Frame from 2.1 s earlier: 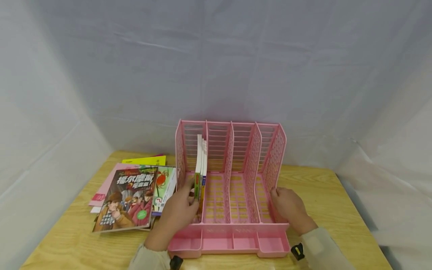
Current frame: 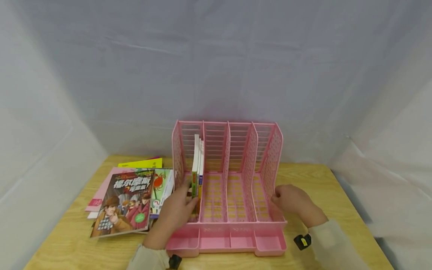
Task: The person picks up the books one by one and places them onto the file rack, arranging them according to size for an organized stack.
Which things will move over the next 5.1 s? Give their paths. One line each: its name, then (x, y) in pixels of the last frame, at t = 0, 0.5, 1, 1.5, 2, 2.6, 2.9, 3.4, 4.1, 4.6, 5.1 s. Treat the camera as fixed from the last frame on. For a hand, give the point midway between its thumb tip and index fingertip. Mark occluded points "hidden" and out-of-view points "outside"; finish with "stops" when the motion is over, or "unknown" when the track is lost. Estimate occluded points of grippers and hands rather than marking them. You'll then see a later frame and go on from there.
dark brown Sherlock Holmes cartoon book: (125, 203) (125, 203) (125, 203) (125, 203) (125, 203) (125, 203) (126, 203) (117, 179) (134, 175) (139, 175) (142, 174)
left hand: (192, 183) (192, 183) (193, 183) (191, 182) (168, 178) (105, 202) (107, 205) (96, 186) (141, 192) (141, 196) (140, 188)
right hand: (268, 198) (265, 199) (263, 202) (264, 206) (264, 207) (261, 204) (260, 204) (261, 204) (261, 203) (264, 189) (265, 191)

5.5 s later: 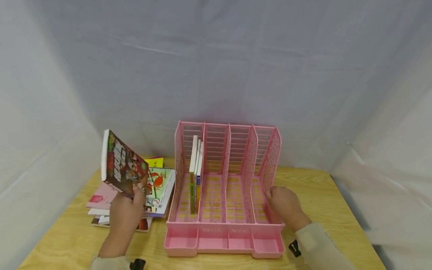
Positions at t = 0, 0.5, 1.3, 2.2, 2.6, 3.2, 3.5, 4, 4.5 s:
dark brown Sherlock Holmes cartoon book: (126, 167) (135, 180) (181, 166) (190, 173) stops
left hand: (135, 183) (151, 173) (187, 189) (190, 188) (187, 185) stops

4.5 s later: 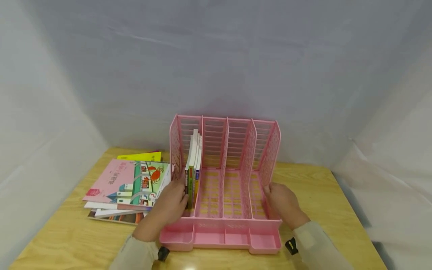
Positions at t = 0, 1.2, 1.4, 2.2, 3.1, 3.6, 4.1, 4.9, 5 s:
pair of thin pink and green picture books: (126, 184) (126, 184) (126, 184) (126, 184) (126, 184) (127, 183) (128, 178) (128, 165) (131, 166)
left hand: (183, 180) (187, 176) (187, 176) (187, 178) (98, 189) (92, 191) unknown

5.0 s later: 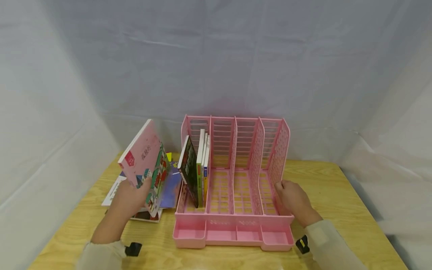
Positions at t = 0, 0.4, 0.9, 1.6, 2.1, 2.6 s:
left hand: (147, 169) (152, 176) stops

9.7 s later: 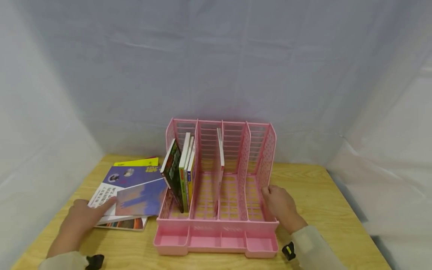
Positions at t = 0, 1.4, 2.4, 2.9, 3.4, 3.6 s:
purple and white art book: (128, 191) (120, 171) (120, 167) (121, 168) (86, 162) (69, 157)

